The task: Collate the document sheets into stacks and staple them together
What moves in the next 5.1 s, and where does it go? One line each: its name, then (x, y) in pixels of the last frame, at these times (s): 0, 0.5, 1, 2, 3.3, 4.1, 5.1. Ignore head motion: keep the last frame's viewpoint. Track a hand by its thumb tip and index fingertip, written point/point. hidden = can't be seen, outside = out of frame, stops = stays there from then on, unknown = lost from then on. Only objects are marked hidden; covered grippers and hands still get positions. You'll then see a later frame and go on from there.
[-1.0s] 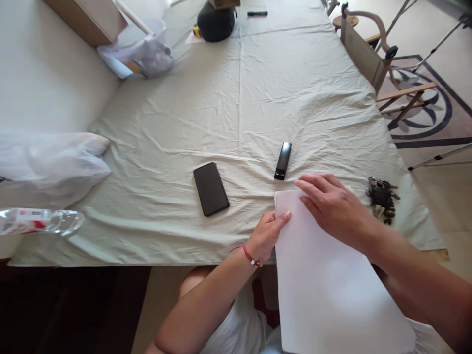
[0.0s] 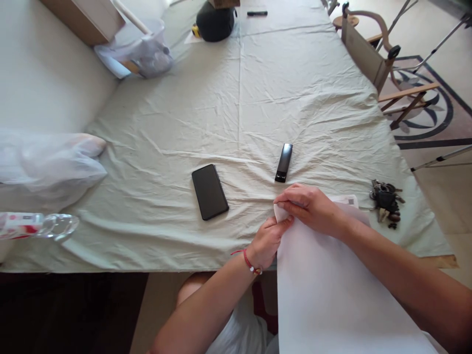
stack of white document sheets: (341, 283) (327, 278) (315, 261) (315, 255) (319, 253) (312, 262) (324, 269)
left hand: (299, 217)/(297, 221) (289, 207)/(287, 213) (281, 198)/(281, 198) (273, 196)/(277, 198) (275, 192)/(276, 203) (279, 196)/(282, 204) (286, 205)/(284, 217)
right hand: (280, 203)/(274, 209) (294, 188)/(305, 200) (299, 186)/(311, 197) (308, 183)/(306, 189) (288, 148)/(293, 141) (275, 161)/(279, 149) (322, 171)/(323, 154)

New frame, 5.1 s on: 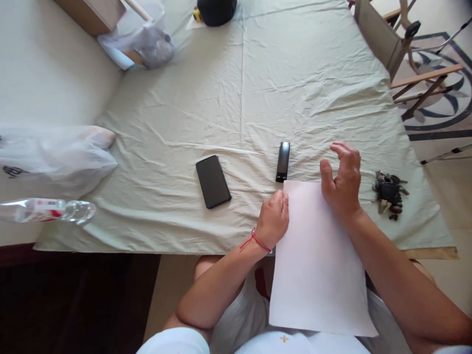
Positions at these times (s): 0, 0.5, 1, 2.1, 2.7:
stack of white document sheets: (320, 256) (298, 209) (313, 182) (304, 182) (301, 179)
left hand: (286, 195)/(283, 207) (249, 173)/(247, 189) (297, 201)/(296, 197) (284, 180)/(283, 180) (270, 174)/(270, 178)
right hand: (322, 162)/(324, 144) (318, 191)/(319, 178) (332, 173)/(329, 170) (331, 172)/(326, 169) (336, 169)/(338, 177)

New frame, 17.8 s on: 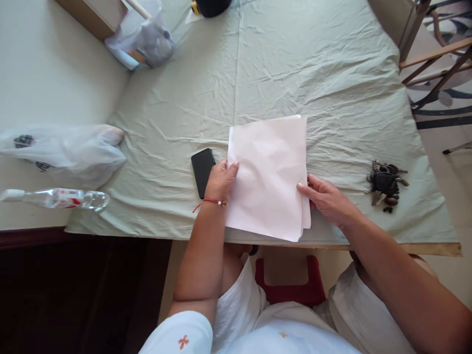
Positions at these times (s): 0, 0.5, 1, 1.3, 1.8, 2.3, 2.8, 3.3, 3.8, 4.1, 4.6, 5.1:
stack of white document sheets: (267, 179) (265, 176) (265, 174) (266, 172) (267, 171) (270, 168) (275, 167) (276, 167) stops
right hand: (296, 185)/(291, 183) (298, 192)/(303, 187) (301, 188)/(297, 191) (297, 189)/(300, 195) (299, 183)/(309, 192) (304, 179)/(314, 189) (310, 175)/(317, 185) (312, 177)/(321, 185) (314, 178)/(324, 186) stops

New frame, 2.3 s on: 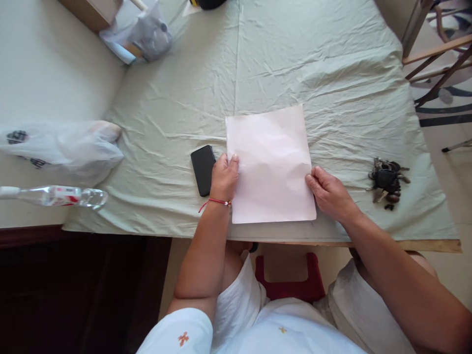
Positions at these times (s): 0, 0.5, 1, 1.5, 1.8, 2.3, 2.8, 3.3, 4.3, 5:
stack of white document sheets: (271, 165) (276, 164) (277, 165) (279, 164) (279, 165) (280, 164) (280, 165) (279, 163) (291, 165) (317, 173)
left hand: (237, 153)/(239, 157) (244, 153)/(247, 156) (242, 154)/(245, 156) (242, 154)/(246, 158) (242, 154)/(246, 157) (242, 154)/(246, 158) (243, 153)/(246, 159) (243, 152)/(242, 164) (251, 158)/(251, 165) (272, 164)/(271, 165)
right hand: (306, 176)/(316, 186) (311, 172)/(319, 182) (313, 174)/(323, 183) (315, 175)/(326, 183) (315, 175)/(326, 183) (315, 176)/(327, 184) (316, 176)/(328, 184) (317, 175)/(328, 184) (318, 167)/(324, 155) (337, 175)/(336, 175)

